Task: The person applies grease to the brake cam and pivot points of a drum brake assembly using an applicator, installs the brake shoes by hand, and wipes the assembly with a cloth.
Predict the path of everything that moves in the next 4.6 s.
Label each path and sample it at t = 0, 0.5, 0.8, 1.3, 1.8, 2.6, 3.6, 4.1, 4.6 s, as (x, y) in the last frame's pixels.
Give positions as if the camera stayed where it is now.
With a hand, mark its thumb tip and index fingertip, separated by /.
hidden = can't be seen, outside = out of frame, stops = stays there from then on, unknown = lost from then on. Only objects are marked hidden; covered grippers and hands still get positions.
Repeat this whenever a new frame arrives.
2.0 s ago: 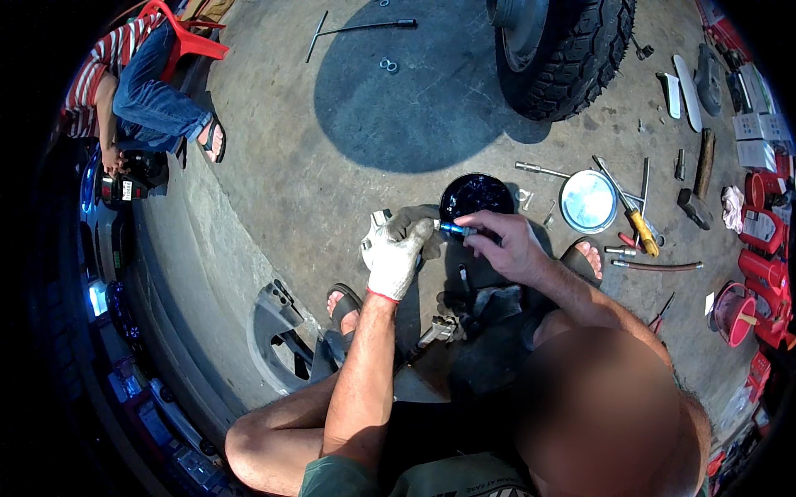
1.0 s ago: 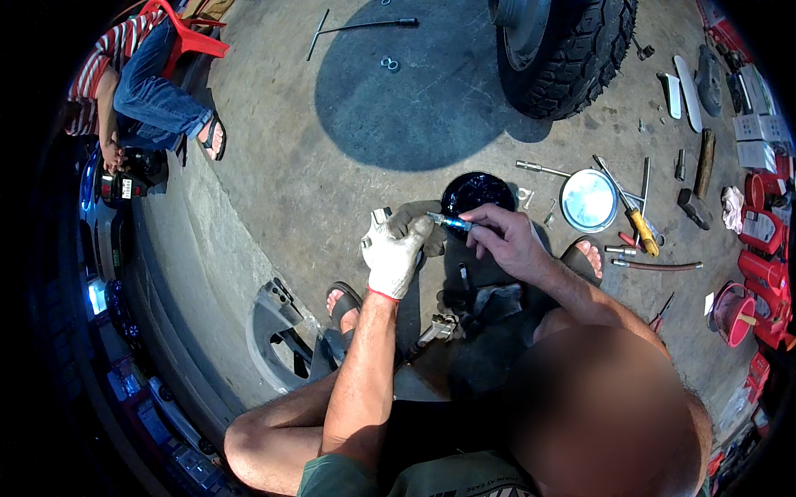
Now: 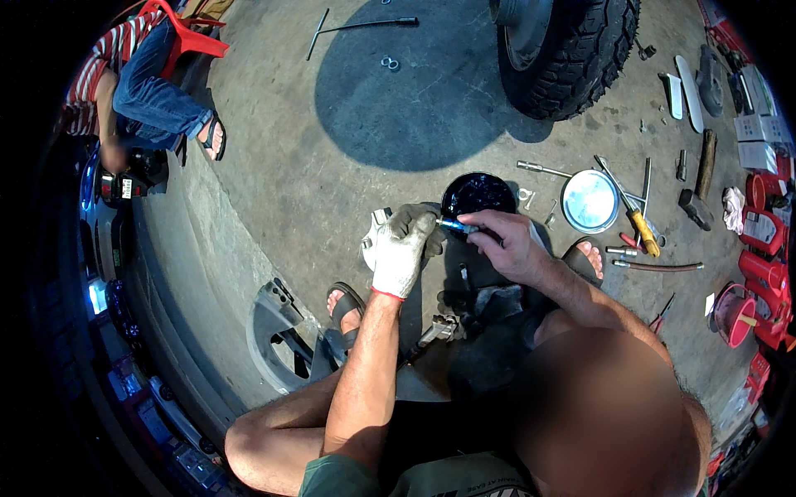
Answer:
metal brake cam shaft with blue grease: (453, 225) (444, 224) (447, 207) (457, 209) (454, 210) (477, 200) (450, 250) (439, 280) (434, 283)
round silver drum brake backing plate: (374, 241) (374, 241) (374, 241) (374, 241) (374, 241) (398, 245) (391, 269) (403, 260) (408, 259)
left hand: (427, 216)/(434, 218) (421, 211)/(427, 223) (430, 218)/(443, 215) (459, 227)/(467, 220) (464, 231)/(464, 225) (397, 216)/(372, 222) (357, 212)/(391, 217) (355, 210)/(390, 210) (365, 209)/(396, 216)
right hand: (474, 236)/(462, 219) (473, 239)/(462, 203) (478, 226)/(484, 183) (466, 228)/(474, 186) (469, 226)/(474, 189) (497, 210)/(503, 177) (477, 241)/(475, 201) (458, 270)/(447, 235) (455, 276)/(442, 244)

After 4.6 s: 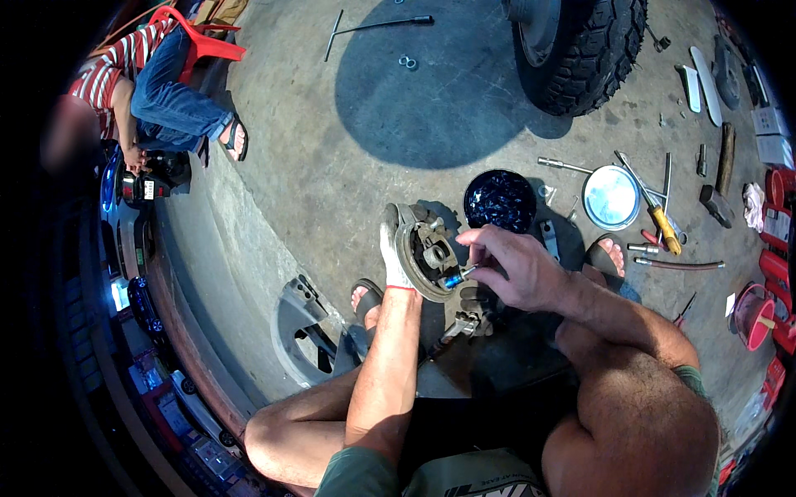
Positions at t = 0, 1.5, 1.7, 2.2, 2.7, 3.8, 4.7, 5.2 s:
metal brake cam shaft with blue grease: (455, 280) (451, 284) (461, 274) (453, 286) (460, 272) (454, 277) (457, 281) (477, 265)
round silver drum brake backing plate: (429, 256) (428, 257) (427, 255) (431, 256) (418, 258) (413, 257) (434, 253) (440, 251)
left hand: (387, 206)/(418, 213) (382, 208)/(417, 210) (381, 209)/(414, 213) (388, 208)/(420, 210) (371, 213)/(409, 210) (377, 215)/(410, 211) (386, 202)/(420, 209) (398, 199)/(427, 213)
right hand: (475, 273)/(462, 242) (471, 276)/(462, 248) (477, 272)/(467, 246) (464, 282)/(455, 259) (483, 261)/(476, 230) (482, 271)/(473, 243) (466, 277)/(458, 251) (481, 258)/(474, 230)

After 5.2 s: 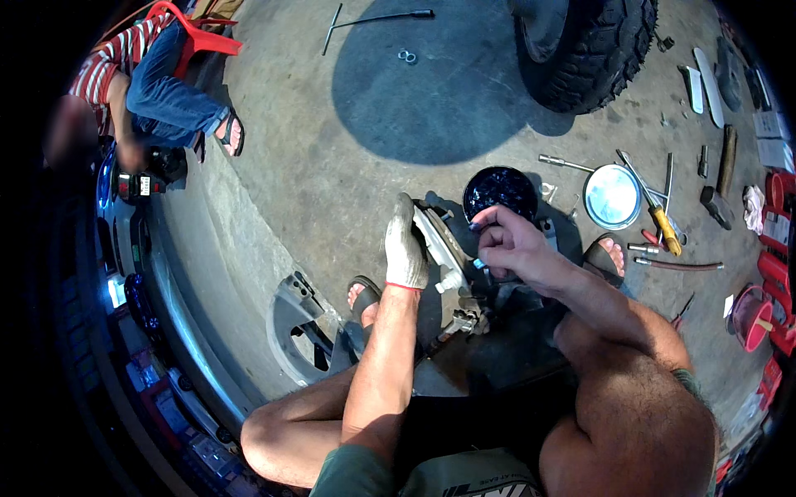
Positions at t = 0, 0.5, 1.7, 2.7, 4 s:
metal brake cam shaft with blue grease: (479, 263) (517, 206) (488, 205) (492, 200) (517, 252)
round silver drum brake backing plate: (442, 248) (424, 218) (467, 201) (467, 194) (431, 193)
left hand: (398, 195)/(427, 210) (370, 191)/(388, 199) (436, 196)/(414, 197) (436, 203)/(408, 203) (391, 191)/(375, 189)
right hand: (483, 256)/(476, 227) (543, 206)/(548, 177) (502, 207)/(511, 185) (509, 205)/(519, 183) (534, 251)/(520, 204)

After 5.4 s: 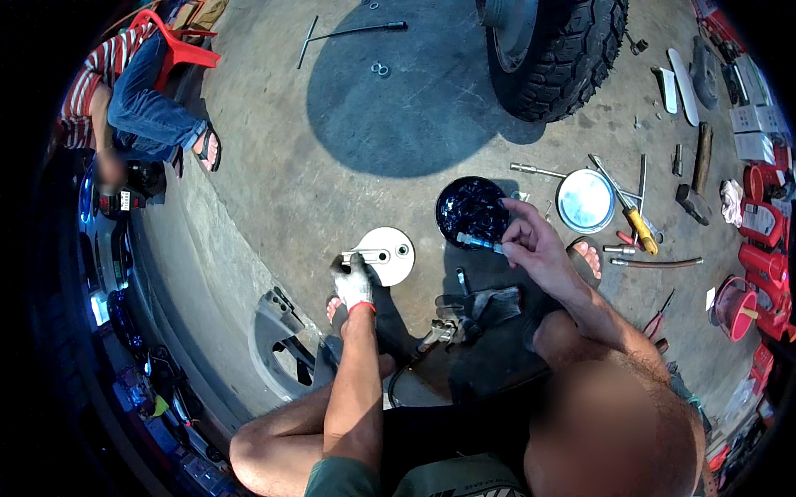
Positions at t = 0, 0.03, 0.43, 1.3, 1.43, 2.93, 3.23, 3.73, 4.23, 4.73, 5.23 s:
metal brake cam shaft with blue grease: (483, 244) (483, 239) (459, 222) (437, 225) (427, 223) (452, 225) (454, 222) (454, 229) (458, 224) (434, 218) (435, 225)
left hand: (352, 253)/(345, 255) (352, 249)/(341, 251) (468, 246)/(466, 239) (447, 244)/(449, 239) (430, 240)/(433, 236) (437, 239)/(428, 235) (435, 238)/(430, 237) (439, 241)/(432, 236) (434, 237)/(436, 237) (417, 232)/(419, 234) (411, 231)/(423, 240)
right hand: (505, 246)/(503, 202) (508, 244)/(507, 201) (486, 232)/(488, 193) (506, 234)/(501, 196) (519, 237)/(509, 202) (479, 252)/(457, 225) (484, 256)/(456, 229) (481, 250)/(458, 228) (486, 253)/(460, 231) (507, 235)/(488, 211) (492, 241)/(488, 222)

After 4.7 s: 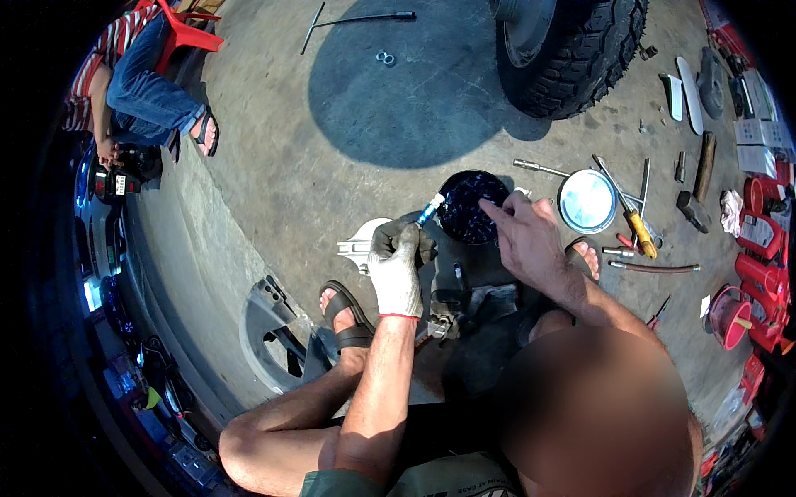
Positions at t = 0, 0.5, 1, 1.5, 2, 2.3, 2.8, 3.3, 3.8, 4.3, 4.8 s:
metal brake cam shaft with blue grease: (428, 212) (429, 219) (431, 219) (443, 216) (442, 222) (438, 217) (442, 218) (458, 211) (448, 206) (478, 190) (466, 214)
round silver drum brake backing plate: (369, 246) (369, 246) (369, 246) (369, 246) (369, 246) (369, 246) (369, 246) (369, 246) (369, 246) (383, 247) (382, 262)
left hand: (410, 226)/(412, 228) (404, 225)/(417, 235) (404, 224)/(417, 237) (419, 229)/(420, 237) (417, 227)/(428, 240) (421, 226)/(429, 238) (428, 231)/(443, 239) (446, 226)/(462, 221) (459, 224)/(462, 220) (376, 223)/(360, 213) (375, 260)/(357, 251)
right hand: (503, 231)/(484, 206) (486, 237)/(483, 218) (474, 238)/(460, 218) (471, 243)/(447, 221) (475, 248)/(447, 223) (478, 248)/(447, 227) (481, 238)/(458, 211) (465, 238)/(477, 220) (471, 222)/(481, 205) (493, 210)/(504, 193) (489, 226)/(497, 207)

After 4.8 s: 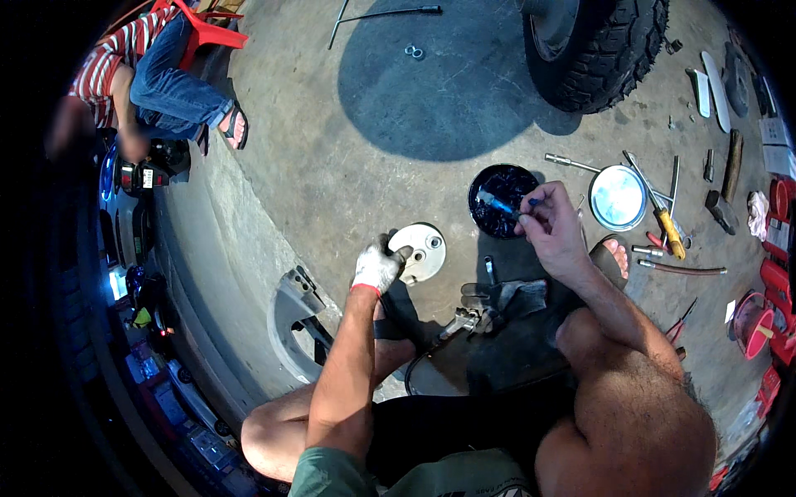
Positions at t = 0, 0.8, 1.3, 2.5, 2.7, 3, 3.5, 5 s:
metal brake cam shaft with blue grease: (501, 206) (474, 234) (473, 228) (481, 226) (481, 227) (475, 220) (486, 228) (498, 224)
round silver drum brake backing plate: (417, 252) (436, 249) (441, 246) (449, 242) (452, 244) (458, 245) (436, 237) (458, 241)
left hand: (409, 250)/(392, 241) (428, 261)/(412, 261) (438, 261)/(418, 256) (444, 260)/(425, 256) (448, 262)/(429, 256) (453, 264)/(434, 258) (433, 252)/(420, 249) (447, 255)/(439, 253)
right hand: (523, 219)/(532, 200) (498, 240)/(505, 217) (490, 231)/(498, 211) (499, 232)/(507, 213) (494, 227)/(501, 215) (492, 225)/(500, 210) (511, 233)/(520, 212) (521, 233)/(530, 210)

